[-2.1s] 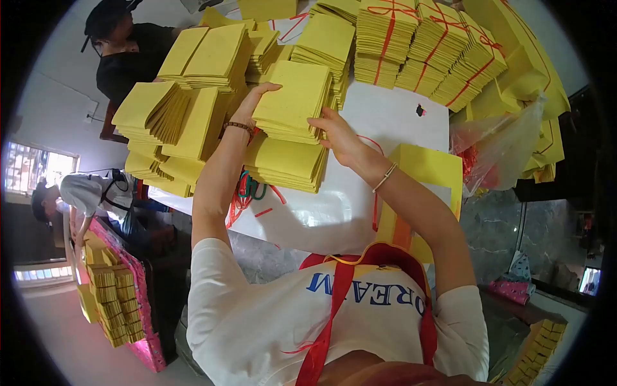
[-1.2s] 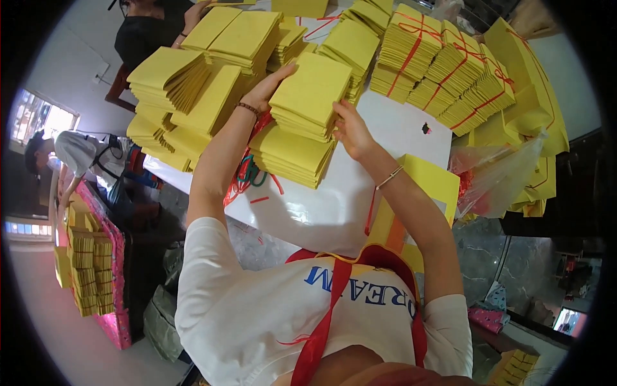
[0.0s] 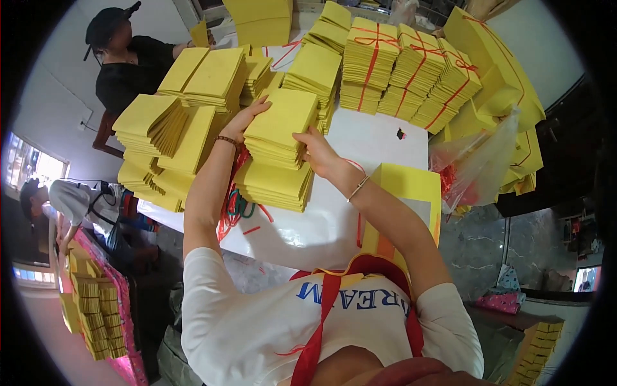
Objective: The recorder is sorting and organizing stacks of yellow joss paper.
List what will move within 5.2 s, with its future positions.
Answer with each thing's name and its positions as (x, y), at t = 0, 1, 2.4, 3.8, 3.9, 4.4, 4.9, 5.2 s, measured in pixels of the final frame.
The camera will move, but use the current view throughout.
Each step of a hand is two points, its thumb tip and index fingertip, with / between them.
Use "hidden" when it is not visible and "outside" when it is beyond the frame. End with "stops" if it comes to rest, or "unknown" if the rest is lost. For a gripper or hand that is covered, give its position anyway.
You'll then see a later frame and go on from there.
stack of folded yellow joss paper: (281, 126) (294, 127) stops
thin batch of yellow joss sheets with silver foil: hidden hidden (272, 113) (272, 113) (272, 113) (275, 105) (420, 135) (409, 147)
left hand: (269, 102)/(272, 98) (347, 189)/(349, 186) (358, 221)/(361, 214) (363, 229)/(353, 204) (290, 176)/(254, 162) (243, 129)/(237, 117) (379, 124)/(379, 111) (381, 138)/(380, 129)
right hand: (292, 134)/(296, 123) (447, 207)/(438, 198) (417, 218)/(404, 212) (439, 241)/(425, 226) (449, 236)/(436, 220) (457, 217)/(454, 205) (454, 144)/(461, 115) (431, 152)/(428, 138)

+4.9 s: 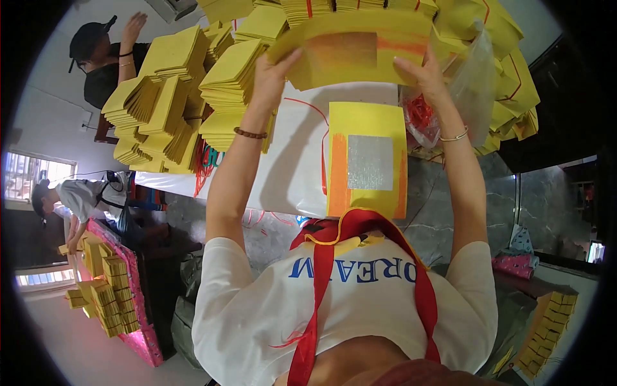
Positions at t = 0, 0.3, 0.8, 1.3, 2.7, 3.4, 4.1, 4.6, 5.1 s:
thin batch of yellow joss sheets with silver foil: (349, 52) (356, 74) (353, 90) (357, 66) (389, 62) (383, 67) (370, 59) stops
left hand: (298, 50)/(300, 40) (326, 71)/(327, 64) (330, 95)/(314, 76) (325, 71)/(325, 66) (350, 57)/(344, 35) (385, 70)/(390, 74) (380, 72)/(385, 78) stops
right hand: (396, 57)/(405, 31) (387, 79)/(385, 67) (392, 79)/(392, 66) (404, 63)/(400, 52) (418, 69)/(411, 59) (411, 71)/(390, 54) (409, 74)/(383, 57) (412, 77)/(380, 61) (417, 80)/(380, 63)

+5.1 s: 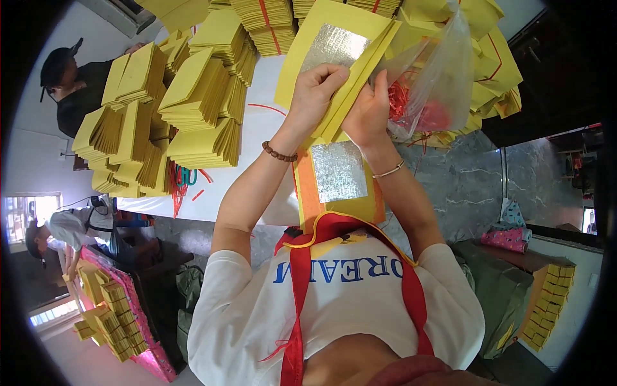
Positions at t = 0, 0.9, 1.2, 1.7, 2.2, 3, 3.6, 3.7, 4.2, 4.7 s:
left hand: (344, 70)/(349, 74) (361, 88)/(352, 77) (363, 94)/(356, 75) (356, 90)/(352, 74) (354, 84)/(358, 71) (353, 85)/(356, 71) (355, 90)/(355, 73) (355, 90)/(355, 73) (351, 87)/(354, 72) (341, 83)/(350, 71)

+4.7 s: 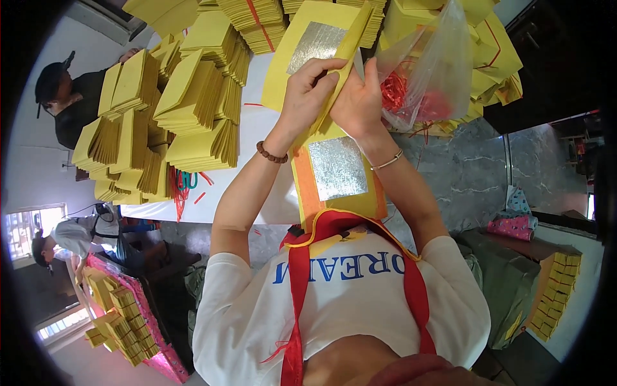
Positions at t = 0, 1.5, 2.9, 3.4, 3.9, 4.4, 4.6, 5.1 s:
thin batch of yellow joss sheets with silver foil: (319, 55) (322, 52) (323, 77) stops
left hand: (334, 77)/(343, 64) (334, 70)/(338, 74) (302, 94)/(294, 80) (299, 96)/(294, 85) (267, 116)/(276, 107) (266, 121)/(274, 102) (267, 110)/(278, 92) (278, 140)/(292, 124)
right hand: (375, 59)/(329, 47) (366, 56)/(334, 51) (350, 80)/(355, 69) (354, 83)/(356, 73) (390, 130)/(374, 119) (403, 139)/(383, 118) unknown

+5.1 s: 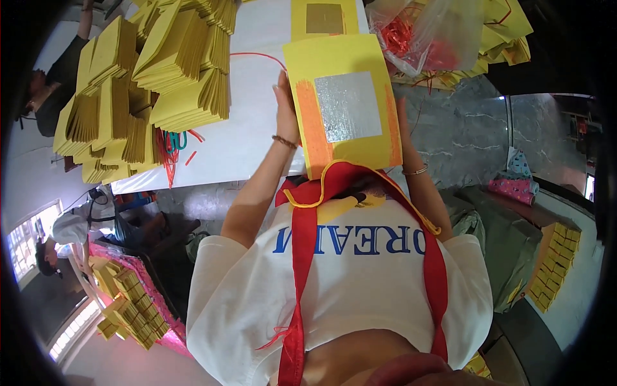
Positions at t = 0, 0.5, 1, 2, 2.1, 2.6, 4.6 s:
left hand: (274, 84)/(287, 68) (284, 100)/(304, 90) (293, 94)/(306, 85) (279, 112)/(289, 86) unknown
right hand: (403, 96)/(383, 81) (394, 110)/(368, 101) (396, 104)/(384, 90) (420, 116)/(403, 75) (424, 116)/(396, 76) (387, 143)/(373, 127) (383, 134)/(378, 122)

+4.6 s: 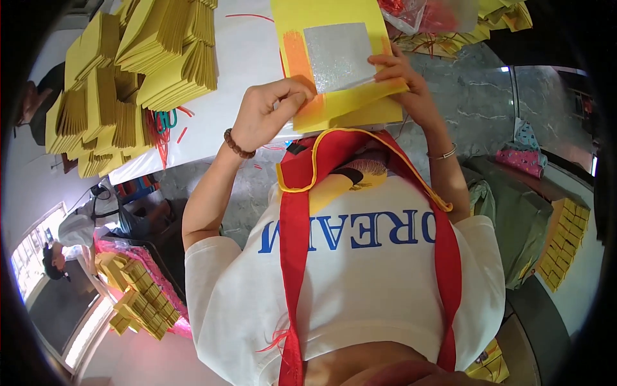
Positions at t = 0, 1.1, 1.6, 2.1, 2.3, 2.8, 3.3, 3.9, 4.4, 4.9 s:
yellow joss sheets with silver foil and orange stripes: (336, 58) (336, 55) (335, 53) (333, 52) (333, 53) (334, 53) (336, 55) (336, 76) (337, 75) (330, 45)
left hand: (300, 98)/(306, 97) (325, 111)/(325, 104) (318, 103)/(317, 101) (316, 98)/(315, 100) (315, 99)/(315, 101) (315, 100)/(313, 88) (297, 100)/(315, 79) (298, 115)/(308, 96) (307, 115)/(308, 95) (299, 67)/(295, 62)
right hand: (381, 89)/(374, 75) (391, 73)/(377, 67) (392, 63)/(379, 61) (393, 61)/(379, 59) (394, 61)/(378, 57) (381, 75)/(374, 59) (375, 88)/(374, 51) (374, 118)/(367, 100) (375, 114)/(366, 92) (374, 67)/(372, 46)

